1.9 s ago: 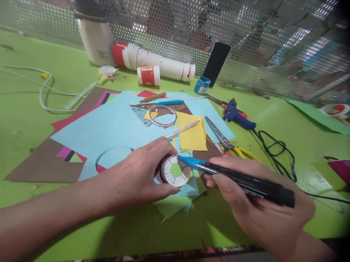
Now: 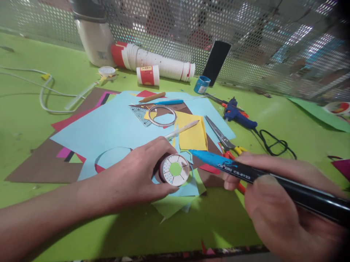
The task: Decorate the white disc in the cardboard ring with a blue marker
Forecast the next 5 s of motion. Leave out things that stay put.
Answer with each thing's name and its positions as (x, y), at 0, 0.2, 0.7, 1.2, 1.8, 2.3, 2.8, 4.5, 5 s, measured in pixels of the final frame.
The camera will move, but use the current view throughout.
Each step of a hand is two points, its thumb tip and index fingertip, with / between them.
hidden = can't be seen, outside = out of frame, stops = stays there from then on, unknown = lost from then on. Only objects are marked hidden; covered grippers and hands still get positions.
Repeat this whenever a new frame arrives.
black marker with blue tip: (266, 180) (272, 180) (245, 165) (230, 163) (251, 144) (264, 61) hidden (213, 73) (213, 73)
white disc in cardboard ring: (175, 170) (176, 170) (176, 169) (175, 171) (177, 169) (177, 169) (174, 166) hidden (113, 43)
left hand: (174, 181)/(175, 162) (174, 183)/(175, 162) (175, 183)/(177, 162) (175, 183)/(177, 161) (178, 183)/(177, 158) (183, 184)/(177, 152) (174, 184)/(178, 160) unknown

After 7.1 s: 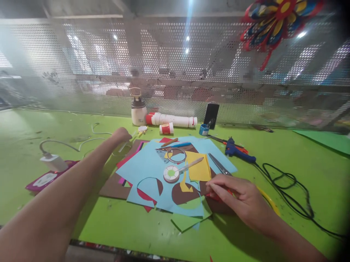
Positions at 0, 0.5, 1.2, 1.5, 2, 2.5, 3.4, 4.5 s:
scissors with red and yellow handles: (230, 178) (230, 178) (230, 178) (230, 178) (230, 178) (232, 179) hidden (227, 188)
thin translucent plastic stick: (126, 143) (167, 141) (234, 185) (232, 188) (228, 189) (205, 197) (186, 175) (188, 162)
left hand: (138, 134)/(135, 131) (172, 142)/(165, 145) (207, 175)/(209, 178) (209, 177)/(213, 182) (209, 182)/(214, 186) (217, 185)/(214, 196) (199, 163)/(189, 167) (194, 157)/(189, 161)
right hand: (213, 188)/(209, 194) (241, 183)/(233, 184) (253, 190)/(254, 170) (253, 192)/(250, 187) (247, 183)/(243, 187) (251, 194)/(250, 193) unknown

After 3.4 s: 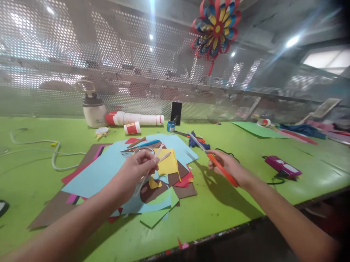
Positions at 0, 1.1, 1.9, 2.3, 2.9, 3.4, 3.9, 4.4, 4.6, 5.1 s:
scissors with red and yellow handles: hidden (189, 172) (188, 173) (189, 173) (189, 173) (192, 175) (193, 165) (206, 168) (206, 170) (204, 174)
thin translucent plastic stick: (149, 171) (149, 161) (155, 159) (158, 160) (157, 159) (157, 159) (148, 172) (143, 162) (137, 152) hidden
left hand: (162, 158)/(154, 164) (157, 152)/(154, 158) (161, 159)/(157, 164) (163, 162)/(159, 166) (165, 162)/(161, 168) (164, 162)/(161, 169) (159, 155)/(157, 162) (145, 148)/(145, 151) (138, 140)/(139, 144) (108, 140)/(104, 139)

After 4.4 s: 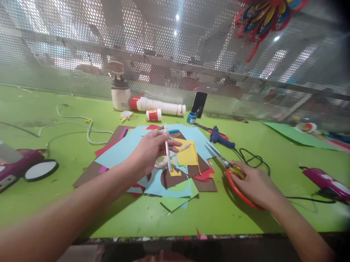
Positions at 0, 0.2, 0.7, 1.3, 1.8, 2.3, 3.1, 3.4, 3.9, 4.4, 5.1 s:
white disc in cardboard ring: (161, 162) (161, 162) (161, 162) (161, 162) (161, 162) (161, 162) (161, 162) (161, 162) (160, 160) (160, 159) (153, 155)
thin translucent plastic stick: (167, 148) (161, 138) hidden hidden hidden hidden (136, 121) stops
left hand: (169, 135)/(169, 138) (163, 126)/(163, 130) (132, 123)/(128, 121) (128, 136)/(125, 132) (136, 124)/(134, 119) (143, 128)/(142, 128) (145, 169)/(157, 145) (142, 157)/(151, 138) (158, 171)/(163, 146) (163, 168)/(167, 144) (156, 161)/(162, 139)
right hand: (231, 171)/(229, 163) (232, 173)/(231, 166) (207, 167)/(203, 159) (207, 169)/(202, 165) (221, 157)/(215, 154) (220, 130)/(219, 130) (195, 109)/(196, 109) (203, 115)/(205, 114) (200, 148)/(198, 151) (204, 147)/(201, 152) (192, 180)/(191, 187)

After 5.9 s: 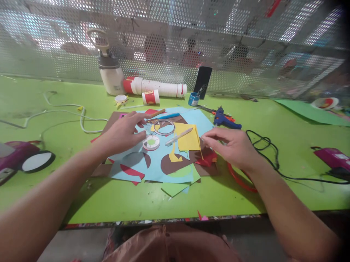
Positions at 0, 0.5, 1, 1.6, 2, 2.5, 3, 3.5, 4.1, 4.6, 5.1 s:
black marker with blue tip: (199, 92) (199, 92) (199, 92) (199, 92) (200, 90) (201, 87) (222, 81) (208, 124) (205, 127) (202, 132) (194, 136)
white disc in cardboard ring: (151, 143) (151, 142) (150, 142) (156, 141) (159, 145) (160, 145) (161, 141) (170, 148) (172, 153) stops
left hand: (145, 132)/(151, 117) (156, 147)/(160, 128) (153, 149)/(159, 129) (158, 146)/(167, 124) (156, 150)/(165, 129) (157, 150)/(167, 129) (162, 146)/(166, 122) (170, 157)/(173, 125) (173, 161)/(174, 132) (174, 159)/(174, 132) (175, 161)/(175, 133)
right hand: (205, 139)/(203, 143) (208, 130)/(206, 133) (208, 124)/(208, 120) (209, 104)/(210, 102) (196, 88)/(198, 87) (197, 83)/(199, 83) (232, 70)/(226, 73) (223, 109)/(212, 115) (212, 125)/(212, 126) (208, 123)/(204, 129) (198, 132)/(195, 135)

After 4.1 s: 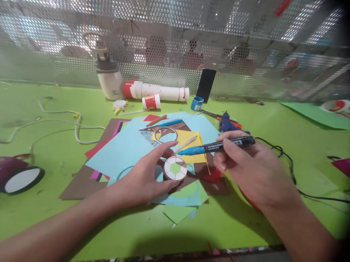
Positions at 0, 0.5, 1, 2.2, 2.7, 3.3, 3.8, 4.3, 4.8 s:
black marker with blue tip: (217, 146) (210, 149) (201, 156) (206, 155) (200, 155) (199, 157) (212, 153) (198, 158) (197, 159)
right hand: (225, 143)/(223, 143) (220, 140)/(213, 145) (206, 149)/(203, 152) (207, 145)/(203, 150) (204, 147)/(201, 151) (202, 151)/(199, 153) (217, 143)/(214, 148) (201, 151)/(200, 155) (198, 151)/(198, 155)

